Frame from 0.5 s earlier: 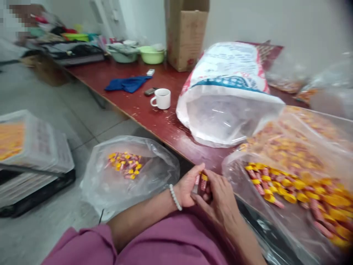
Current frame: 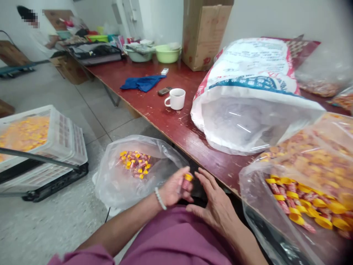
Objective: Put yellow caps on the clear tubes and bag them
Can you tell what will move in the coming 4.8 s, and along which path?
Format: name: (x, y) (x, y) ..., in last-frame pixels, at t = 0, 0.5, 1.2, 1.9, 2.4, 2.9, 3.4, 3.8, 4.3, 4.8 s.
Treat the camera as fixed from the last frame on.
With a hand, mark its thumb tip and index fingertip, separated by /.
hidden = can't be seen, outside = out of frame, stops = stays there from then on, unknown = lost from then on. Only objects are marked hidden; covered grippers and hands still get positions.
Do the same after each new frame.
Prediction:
pair of yellow-capped clear tubes: (186, 183) (131, 151) hidden hidden hidden hidden hidden hidden hidden hidden
pair of clear tubes: hidden hidden hidden hidden (221, 126) (262, 166) (277, 193) (274, 198) (286, 208) (290, 218)
yellow cap with red patterned insert: hidden hidden hidden hidden hidden (310, 186) (300, 193) (283, 192) (300, 211) (291, 216)
yellow cap with red patterned insert: hidden hidden hidden hidden hidden hidden hidden hidden outside (330, 235)
left hand: (186, 166)/(189, 179) (136, 152)/(131, 151) (216, 121)/(224, 125) (232, 123)/(226, 123) (223, 132)/(220, 130) (268, 176)/(272, 174) (297, 206)/(294, 196) (290, 210)/(283, 199) (313, 231)/(303, 214) (312, 245)/(311, 238)
right hand: (189, 204)/(196, 174) (247, 186)/(245, 174) (328, 225)/(338, 218) (314, 224)/(299, 208) (328, 226)/(327, 221) (318, 194)/(309, 184) (304, 200)/(302, 192) (347, 230)/(344, 212) outside (330, 238)/(322, 221)

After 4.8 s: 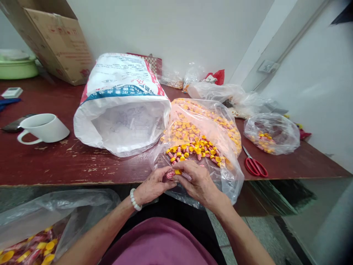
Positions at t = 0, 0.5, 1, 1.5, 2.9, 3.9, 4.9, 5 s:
pair of clear tubes: (166, 178) (163, 178) (158, 178) (165, 176) hidden hidden hidden hidden
yellow cap with red patterned insert: (170, 174) (167, 172) (156, 171) (162, 169) hidden hidden hidden hidden
yellow cap with red patterned insert: (176, 173) (173, 174) (163, 174) (170, 171) hidden hidden hidden hidden
pair of clear tubes: hidden hidden hidden hidden hidden (154, 131) (149, 145) (149, 151)
left hand: (179, 183)/(181, 178) (177, 181)/(175, 178) (172, 179)/(167, 178) (177, 176)/(171, 176) (95, 157)/(102, 154) (149, 136)/(158, 134) (151, 149)/(153, 145) (152, 153)/(155, 148)
right hand: (177, 175)/(172, 168) (182, 176)/(175, 168) (212, 163)/(211, 159) (253, 128)/(252, 123) (195, 158)/(197, 155) (194, 167)/(192, 162) (169, 147)/(171, 143) (167, 147)/(169, 142)

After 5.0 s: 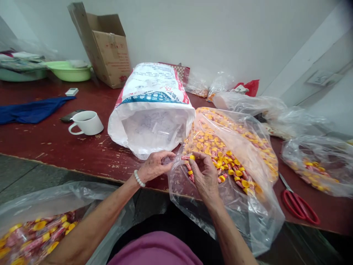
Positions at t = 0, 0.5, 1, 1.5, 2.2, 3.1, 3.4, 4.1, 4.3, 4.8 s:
pair of clear tubes: (170, 159) (165, 174) (159, 197) (179, 197) (174, 195) (118, 225) (96, 223) hidden hidden hidden
yellow cap with red patterned insert: (189, 157) (174, 171) (165, 181) (168, 184) (173, 189) (112, 213) (90, 216) hidden hidden hidden
yellow cap with red patterned insert: hidden hidden hidden (186, 187) (182, 189) (123, 209) (102, 211) hidden hidden hidden
left hand: (173, 162)/(176, 157) (175, 177)/(177, 172) (166, 186)/(170, 184) (189, 205)/(188, 205) (188, 202)/(182, 201) (130, 221)/(132, 215) (108, 214)/(109, 213) (46, 209)/(47, 216) (111, 166)/(116, 160) (162, 138)/(167, 134)
right hand: (191, 160)/(192, 154) (167, 193)/(175, 170) (214, 175)/(212, 170) (187, 190)/(187, 185) (170, 219)/(184, 176) (120, 239)/(121, 202) (107, 249)/(113, 201) (203, 176)/(206, 170) (204, 182)/(205, 177) (203, 189)/(204, 181)

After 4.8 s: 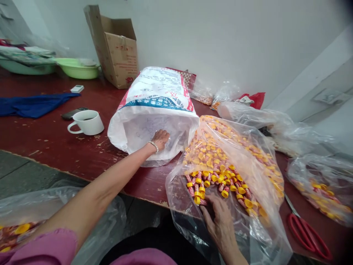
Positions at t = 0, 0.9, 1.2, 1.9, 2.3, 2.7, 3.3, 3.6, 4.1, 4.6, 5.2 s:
pair of clear tubes: hidden (174, 208) (179, 218) (169, 217) (171, 220) (174, 223) (170, 223) (171, 229) (141, 147) (155, 136) (160, 175)
yellow cap with red patterned insert: hidden (213, 197) (194, 207) (173, 210) (175, 215) (178, 225) (173, 216) (174, 220) (143, 143) (155, 137) (161, 175)
yellow cap with red patterned insert: hidden hidden hidden (197, 196) (197, 197) (184, 213) hidden hidden hidden hidden (167, 169)
yellow cap with red patterned insert: hidden hidden hidden hidden hidden hidden hidden hidden hidden (192, 181) (189, 172)
left hand: (163, 144)/(169, 140) (172, 222)/(178, 208) (178, 234)/(182, 220) (181, 229)/(179, 215) (181, 230)/(183, 217) (174, 230)/(182, 227) (176, 247)/(180, 231) (178, 252)/(183, 237) (148, 150)/(149, 147) (153, 135)/(156, 137) (172, 181)/(171, 174)
right hand: (203, 206)/(204, 197) (213, 198)/(211, 191) (194, 210)/(196, 205) (197, 202)/(193, 193) (199, 204)/(196, 194) (200, 226)/(193, 205) (169, 253)/(175, 211) (167, 243)/(170, 216) (190, 189)/(188, 183) (194, 186)/(191, 178) (189, 175)/(191, 171)

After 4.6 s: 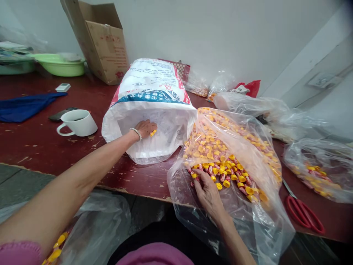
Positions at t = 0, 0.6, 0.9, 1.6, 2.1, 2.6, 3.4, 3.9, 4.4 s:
pair of clear tubes: (152, 132) (161, 172) (158, 175) (167, 197) (172, 206) (169, 209) (93, 224) outside hidden
yellow cap with red patterned insert: (152, 134) (161, 172) (154, 170) (159, 186) (168, 193) (167, 193) (86, 217) hidden hidden
yellow cap with red patterned insert: hidden (167, 166) (162, 168) (168, 183) (178, 194) (176, 194) (97, 214) hidden hidden
clear tube: hidden (174, 169) (171, 176) (178, 197) (189, 206) (181, 215) (105, 222) hidden hidden
yellow cap with red patterned insert: (193, 174) (190, 166) (191, 182) (198, 188) (206, 194) (186, 196) (108, 211) hidden hidden
left hand: (150, 132)/(154, 133) (174, 177)/(172, 170) (174, 178)/(175, 161) (180, 184)/(184, 181) (188, 202)/(193, 204) (187, 203)/(191, 204) (107, 220)/(114, 209) outside (128, 152)/(138, 145)
right hand: (196, 179)/(193, 171) (191, 169)/(193, 166) (190, 186)/(194, 182) (187, 199)/(204, 189) (199, 200)/(205, 194) (173, 226)/(186, 189) (140, 239)/(153, 186) (159, 224)/(158, 201) (221, 183)/(226, 175)

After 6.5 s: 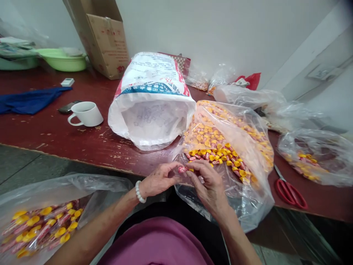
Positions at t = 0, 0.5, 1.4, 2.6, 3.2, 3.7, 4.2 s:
pair of clear tubes: (175, 172) (173, 176) (175, 180) (178, 180) (173, 182) (138, 200) (14, 225)
yellow cap with red patterned insert: (186, 169) (178, 170) (172, 169) (178, 175) (174, 174) (136, 190) hidden
yellow cap with red patterned insert: hidden hidden hidden (193, 170) (182, 175) (143, 191) hidden
left hand: (185, 179)/(187, 175) (188, 178)/(187, 174) (184, 175)/(184, 170) (189, 185)/(188, 180) (184, 186)/(182, 181) (147, 198)/(150, 192) (36, 213)/(35, 207)
right hand: (189, 171)/(185, 166) (178, 183)/(182, 167) (186, 185)/(184, 186) (196, 172)/(195, 164) (180, 188)/(186, 168) (141, 213)/(144, 185) (150, 199)/(147, 186)

